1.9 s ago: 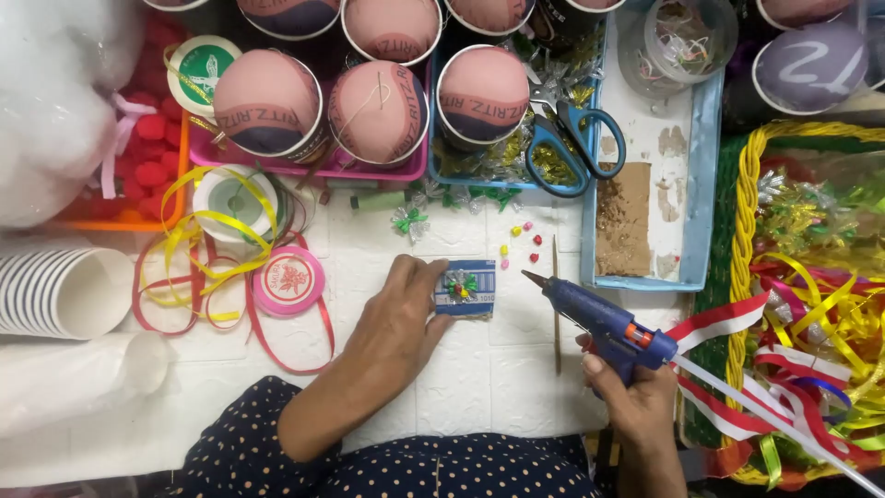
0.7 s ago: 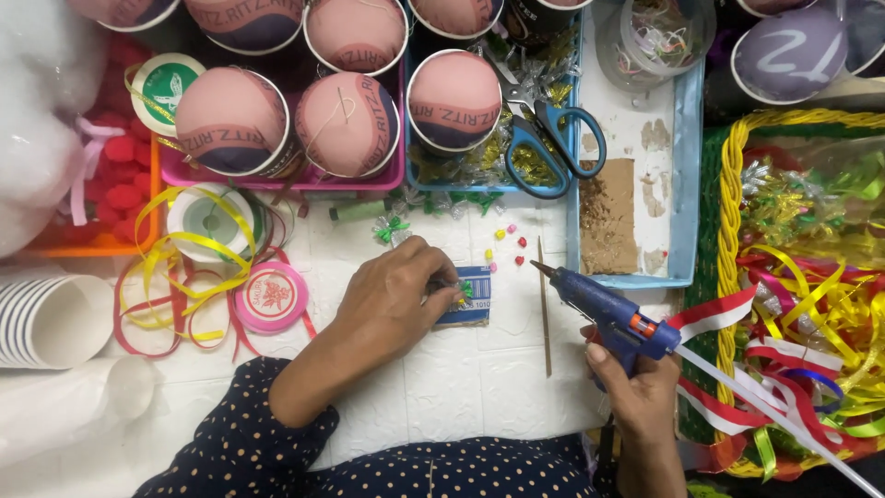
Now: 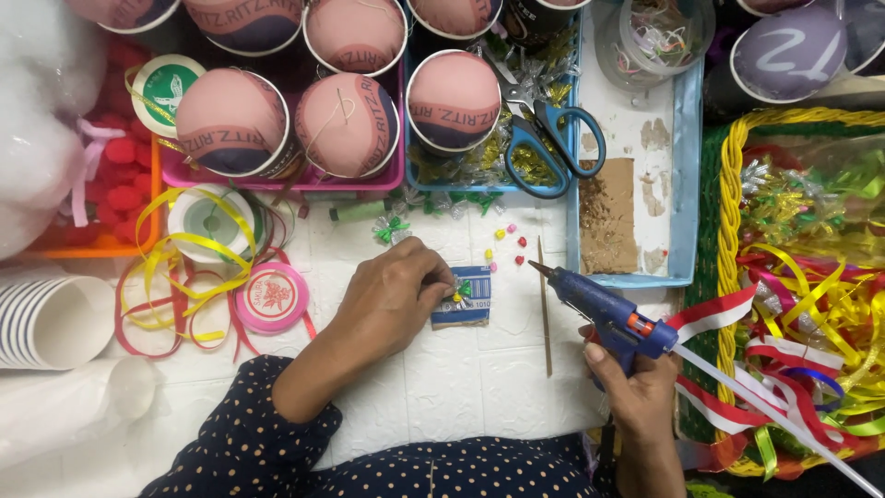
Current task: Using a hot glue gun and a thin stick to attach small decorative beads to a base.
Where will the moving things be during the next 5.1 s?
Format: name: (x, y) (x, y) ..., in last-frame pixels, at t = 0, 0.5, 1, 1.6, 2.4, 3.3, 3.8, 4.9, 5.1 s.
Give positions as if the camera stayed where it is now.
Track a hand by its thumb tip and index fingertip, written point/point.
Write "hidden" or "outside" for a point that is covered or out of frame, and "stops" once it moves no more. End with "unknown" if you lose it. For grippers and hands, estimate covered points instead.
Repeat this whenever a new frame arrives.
blue hot glue gun: (614, 315) (611, 315) (612, 317) (614, 319) (608, 317) (579, 341) stops
small pink bead: (492, 268) (492, 268) (492, 268) hidden hidden (476, 285) stops
left hand: (448, 288)/(444, 287) (448, 283)/(445, 284) (453, 279)/(448, 277) (467, 267)/(475, 281) (442, 253)/(444, 257) (469, 280)/(469, 286) (467, 283)/(468, 293) stops
right hand: (591, 346)/(588, 333) (590, 346)/(587, 334) (591, 349)/(588, 337) (594, 351)/(591, 339) (587, 349)/(585, 334) (565, 374)/(567, 360) (559, 381)/(561, 354) (560, 376)/(560, 367) (562, 375)/(563, 378)

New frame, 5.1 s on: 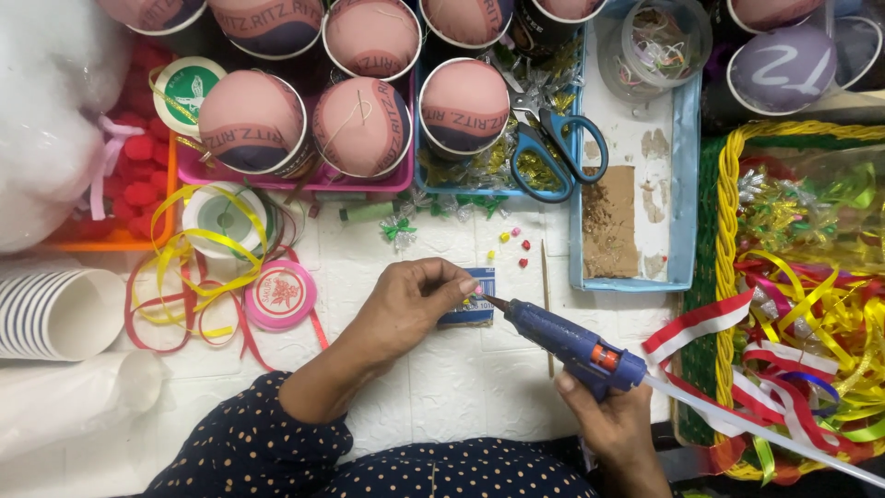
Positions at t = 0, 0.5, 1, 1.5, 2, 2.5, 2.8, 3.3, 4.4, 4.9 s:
blue hot glue gun: (575, 346) (574, 347) (597, 334) (616, 330) (616, 329) (614, 331) (614, 330) (677, 292) (654, 265) (654, 265)
left hand: (475, 284)/(475, 294) (478, 283)/(477, 296) (468, 283)/(463, 292) (459, 282)/(453, 287) (460, 287)/(449, 294) (435, 290)/(444, 299) (430, 293)/(445, 302) (456, 300)/(449, 301) (431, 298)/(451, 297) (431, 302)/(450, 300)
right hand: (563, 377)/(564, 380) (562, 376)/(564, 374) (576, 368)/(579, 352) (593, 362)/(594, 346) (593, 359)/(591, 348) (592, 361)/(589, 347) (592, 360)/(588, 350) (644, 323)/(648, 316) (676, 328)/(694, 305) (550, 344)/(565, 333)

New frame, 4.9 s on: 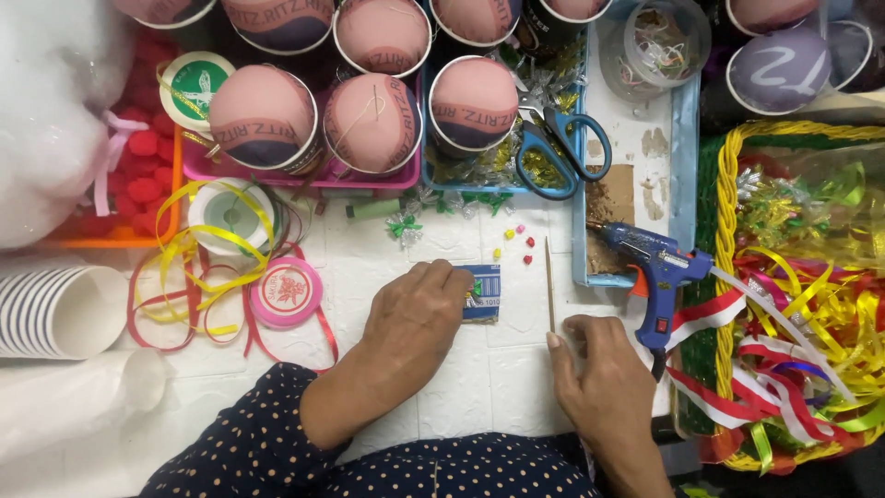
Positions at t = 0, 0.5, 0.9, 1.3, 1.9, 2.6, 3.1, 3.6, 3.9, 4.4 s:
thin wooden stick: (550, 300) (549, 297) (571, 302) (568, 301) (565, 296) (566, 296) (563, 292) stops
left hand: (437, 299)/(456, 297) (443, 293)/(457, 298) (452, 292)/(462, 299) (448, 294)/(461, 306) stops
right hand: (556, 340)/(570, 329) (562, 327)/(570, 336) (577, 337)/(583, 339) (574, 333)/(575, 337) stops

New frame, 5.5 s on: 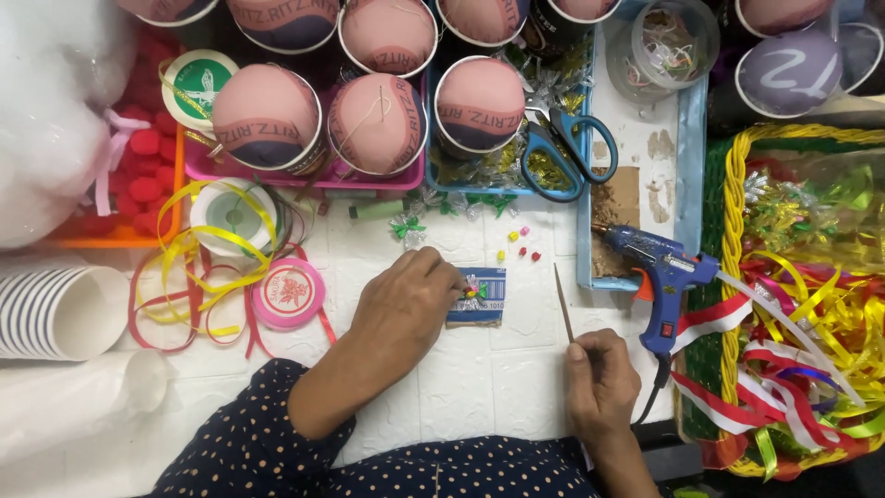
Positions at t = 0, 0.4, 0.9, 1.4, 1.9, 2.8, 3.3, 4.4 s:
thin wooden stick: (566, 315) (567, 308) (564, 305) (560, 303) (559, 308) (520, 321) (519, 311) (516, 302)
left hand: (453, 287)/(457, 286) (460, 289)/(459, 285) (463, 292)/(474, 288) (455, 294)/(468, 303) (461, 290)/(469, 287) (452, 294)/(457, 287) (446, 288)/(451, 292) (457, 284)/(462, 286)
right hand: (579, 347)/(576, 348) (582, 342)/(582, 341) (578, 339)/(577, 340) (577, 338)/(576, 339) (580, 344)/(574, 328) (565, 355)/(541, 327) (574, 334)/(542, 319) (583, 320)/(540, 305)

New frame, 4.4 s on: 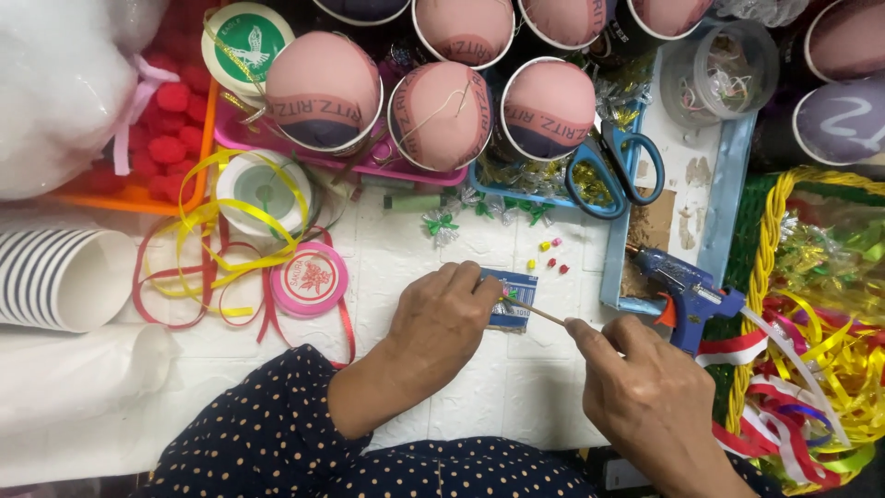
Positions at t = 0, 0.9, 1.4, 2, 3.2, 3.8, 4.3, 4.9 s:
thin wooden stick: (548, 315) (557, 328) (564, 330) (567, 332) (586, 341) (583, 331) (574, 328) (567, 327)
left hand: (484, 288)/(490, 291) (494, 290)/(490, 294) (491, 304)/(493, 288) (496, 291)/(500, 293) (494, 286)/(495, 298) (505, 289)/(501, 294) (498, 284)/(494, 301) (495, 287)/(493, 303)
right hand: (615, 342)/(572, 322) (614, 351)/(578, 330) (619, 349)/(585, 333) (617, 349)/(583, 336) (634, 358)/(601, 343) (615, 350)/(589, 333) (612, 353)/(583, 331) (604, 356)/(579, 332)

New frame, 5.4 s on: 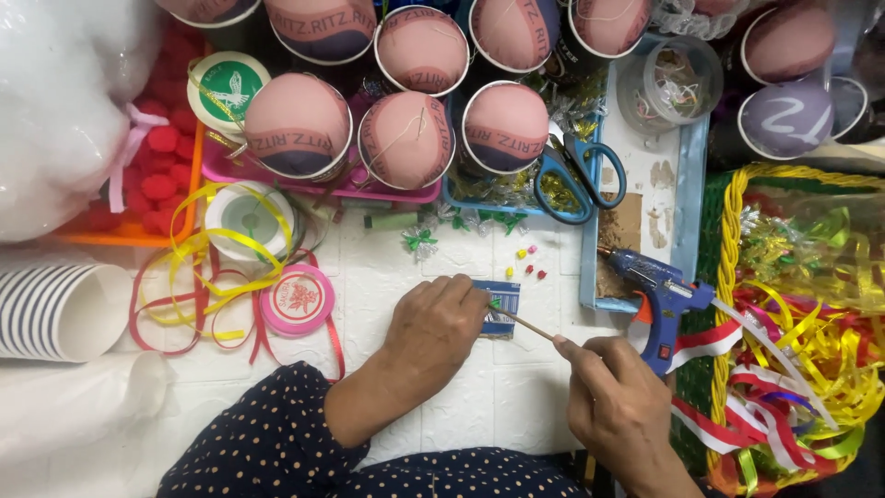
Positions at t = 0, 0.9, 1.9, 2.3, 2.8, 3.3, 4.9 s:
thin wooden stick: (535, 329) (582, 337) (628, 390) (633, 422) stops
small blue cardboard square: (498, 308) (498, 308) (496, 322) (486, 348) (466, 352) (473, 330) (477, 331)
green and silver beaded flower ornament: (492, 304) (487, 309) (492, 321) (489, 328) (477, 306) (489, 288) hidden
small pink bead: hidden (486, 312) (494, 317) (492, 322) (471, 300) (486, 286) hidden
left hand: (470, 296)/(474, 311) (477, 296)/(475, 293) (488, 308)/(487, 312) (488, 317)/(490, 315) (455, 294)/(458, 285) (462, 288)/(471, 281) (481, 307)/(491, 274)
right hand: (583, 357)/(562, 338) (576, 374)/(581, 338) (560, 367)/(562, 320) (522, 336)/(502, 308) (491, 328)/(484, 306) (493, 295)/(489, 298) unknown

